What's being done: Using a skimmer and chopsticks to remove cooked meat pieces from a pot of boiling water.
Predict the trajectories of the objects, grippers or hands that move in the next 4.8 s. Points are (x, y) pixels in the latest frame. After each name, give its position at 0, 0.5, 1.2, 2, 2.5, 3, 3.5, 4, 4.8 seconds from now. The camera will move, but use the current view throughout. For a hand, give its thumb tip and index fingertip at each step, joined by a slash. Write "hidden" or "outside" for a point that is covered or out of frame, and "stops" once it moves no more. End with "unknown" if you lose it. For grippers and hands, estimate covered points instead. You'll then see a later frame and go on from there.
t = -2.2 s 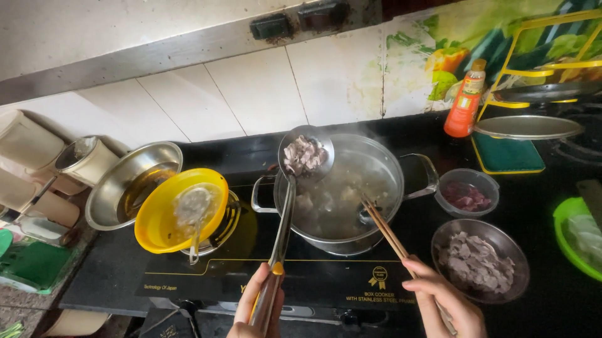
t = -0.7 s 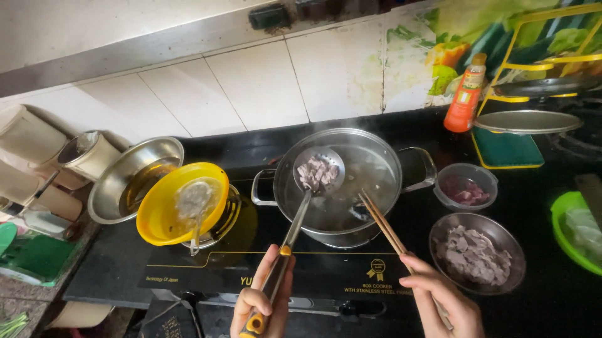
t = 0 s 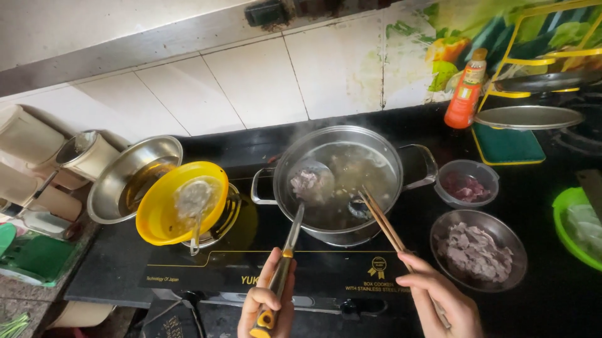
steel skimmer with yellow-trimmed handle: (293, 237) (298, 236) (289, 229) (281, 223) (299, 232) (298, 235) (297, 236) (298, 228) (284, 219)
scoop of cooked meat slices: (307, 183) (315, 185) (310, 167) (302, 155) (329, 190) (326, 190) (325, 191) (331, 181) (331, 153)
left hand: (277, 302)/(275, 313) (280, 300)/(278, 308) (262, 319)/(263, 326) (253, 336)/outside (265, 296)/(251, 296) (274, 297)/(262, 296) (277, 296)/(263, 294) (270, 287)/(255, 289) (216, 297)/(212, 309)

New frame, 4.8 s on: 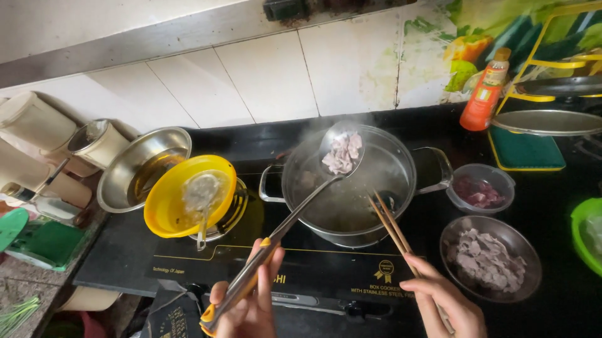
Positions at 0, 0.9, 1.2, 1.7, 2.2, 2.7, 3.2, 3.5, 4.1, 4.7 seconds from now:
steel skimmer with yellow-trimmed handle: (292, 219) (299, 225) (306, 226) (308, 224) (309, 227) (307, 229) (303, 238) (300, 235) (290, 226) (293, 229)
scoop of cooked meat slices: (342, 153) (358, 168) (358, 180) (349, 180) (331, 179) (341, 184) (337, 190) (337, 181) (313, 156) (314, 163)
left hand: (221, 294)/(217, 306) (234, 287)/(230, 292) (241, 277)/(238, 281) (259, 278)/(250, 280) (275, 290)/(275, 306) (258, 276)/(254, 290) (272, 291)/(266, 309) (259, 307)/(257, 322) outside (283, 336)/outside
right hand: (413, 288)/(399, 292) (417, 290)/(403, 297) (419, 288)/(404, 297) (418, 287)/(403, 295) (415, 289)/(403, 297) (415, 293)/(402, 301) (418, 295)/(404, 305) (416, 294)/(403, 303) (416, 297)/(403, 307) (409, 293)/(395, 306)

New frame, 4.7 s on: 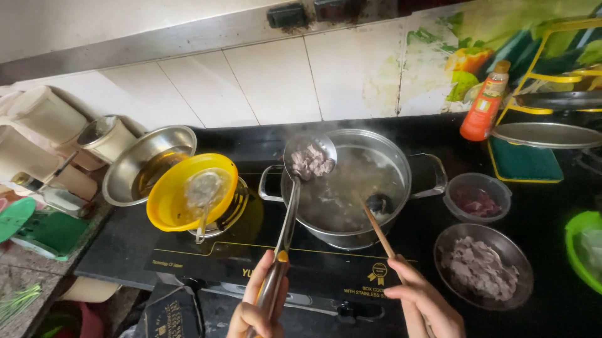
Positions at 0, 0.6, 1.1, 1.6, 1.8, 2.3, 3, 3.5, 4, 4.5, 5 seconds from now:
steel skimmer with yellow-trimmed handle: (289, 223) (306, 235) (305, 235) (291, 227) (298, 227) (304, 232) (305, 230) (303, 231) (297, 234) (296, 236) (289, 250)
pair of wooden chopsticks: (392, 255) (388, 256) (386, 256) (368, 230) (355, 213) (385, 199) (404, 208) (534, 227) (591, 277) (410, 207) (388, 205)
scoop of cooked meat slices: (311, 161) (338, 189) (331, 176) (315, 159) (323, 163) (333, 177) (334, 183) (342, 186) (342, 187) (329, 185) (317, 195)
cooked meat slice: hidden hidden hidden hidden hidden hidden (355, 177) (445, 156) hidden hidden hidden
left hand: (274, 324)/outside (269, 300)/(267, 307) (293, 332)/outside (271, 329)/(275, 262) (271, 315)/(280, 264) (273, 307)/(282, 272) (259, 299)/(254, 317) (249, 301)/(244, 310) (253, 280)/(263, 258) (246, 317)/(246, 333) outside
right hand: (398, 290)/(383, 302) (391, 294)/(377, 303) (389, 291)/(374, 302) (378, 256)/(359, 264) (363, 232)/(347, 239) (387, 211)/(376, 207) (409, 212)/(403, 208) (569, 240)/(576, 248) outside/(595, 264) (413, 205)/(402, 198) (396, 200)/(392, 201)

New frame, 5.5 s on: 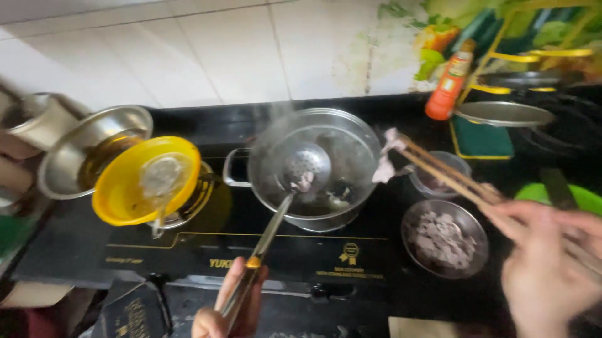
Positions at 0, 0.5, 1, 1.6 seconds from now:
steel skimmer with yellow-trimmed handle: (269, 232) (263, 225) (275, 220) (271, 226)
pair of wooden chopsticks: (494, 207) (543, 250) (486, 260) (465, 235)
scoop of cooked meat slices: (303, 182) (305, 176) (317, 173) (300, 176)
cooked meat slice: (388, 156) (461, 203) (435, 219) hidden
left hand: (231, 334)/outside (219, 280)/(230, 256) (227, 271)/(246, 249) (233, 330)/(227, 337)
right hand: (545, 208)/(553, 223) (567, 249)/(573, 253) (480, 249)/(473, 244) (489, 234)/(486, 248)

